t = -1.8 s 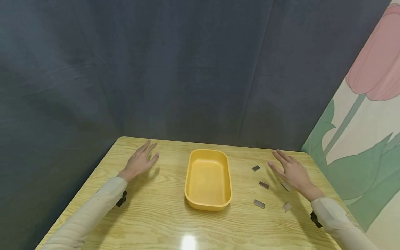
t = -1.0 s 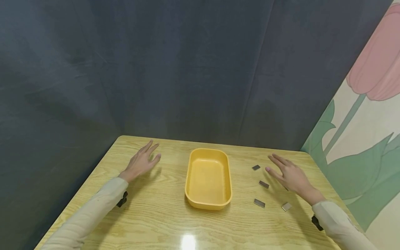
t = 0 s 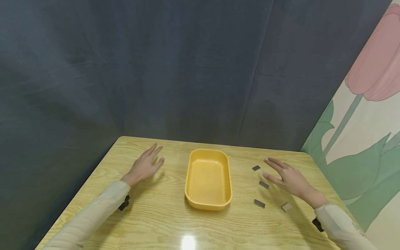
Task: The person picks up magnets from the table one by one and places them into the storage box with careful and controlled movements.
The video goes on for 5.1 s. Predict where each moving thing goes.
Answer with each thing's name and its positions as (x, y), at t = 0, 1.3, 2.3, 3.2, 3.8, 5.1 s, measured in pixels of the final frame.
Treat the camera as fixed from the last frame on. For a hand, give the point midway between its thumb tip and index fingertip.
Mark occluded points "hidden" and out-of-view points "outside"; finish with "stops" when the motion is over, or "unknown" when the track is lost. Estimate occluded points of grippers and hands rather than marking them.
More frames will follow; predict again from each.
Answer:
left hand: (167, 152) (170, 153) (174, 155) (180, 156) (183, 159) (192, 170)
right hand: (269, 168) (265, 172) (263, 177) (261, 183) (262, 187) (260, 201)

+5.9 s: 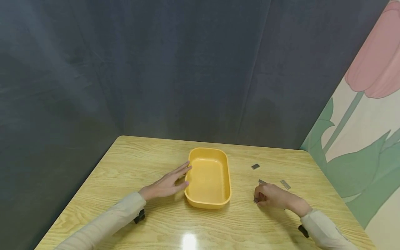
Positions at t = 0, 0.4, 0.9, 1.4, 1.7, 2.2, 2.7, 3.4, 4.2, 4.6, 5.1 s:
right hand: (260, 204) (260, 203) (261, 203) (261, 203) (261, 203) (260, 203) (260, 202) (260, 202) (260, 201) (260, 200) (256, 196)

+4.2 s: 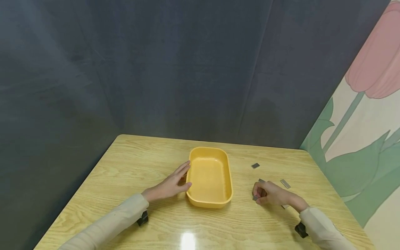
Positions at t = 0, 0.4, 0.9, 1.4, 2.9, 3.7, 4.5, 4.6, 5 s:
small rectangular metal magnet: (256, 199) (256, 198) (252, 196) (250, 192) (245, 175) (237, 165) (229, 163) stops
right hand: (260, 200) (260, 199) (256, 195) (255, 191) (252, 174) (244, 165) (235, 163) (234, 163) (231, 162)

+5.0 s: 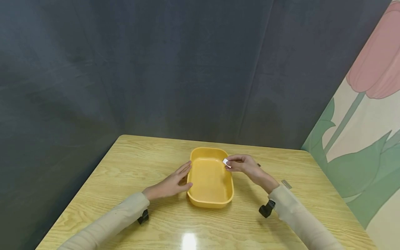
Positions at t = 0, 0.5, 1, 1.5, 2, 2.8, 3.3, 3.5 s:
small rectangular metal magnet: (227, 163) (224, 161) (218, 162) (214, 162) (210, 160) (206, 159) stops
right hand: (231, 163) (228, 160) (223, 160) (219, 160) (215, 158) (211, 157) stops

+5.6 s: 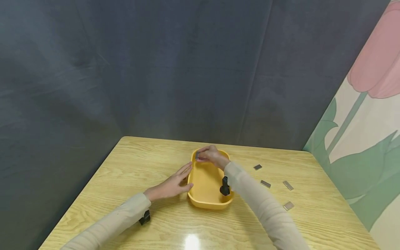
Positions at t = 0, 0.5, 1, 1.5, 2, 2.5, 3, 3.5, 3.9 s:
small rectangular metal magnet: (198, 156) (198, 160) (197, 162) (197, 163) stops
right hand: (202, 154) (201, 158) (201, 160) (201, 162) (201, 162) (202, 162) (203, 163) (201, 162) (200, 159)

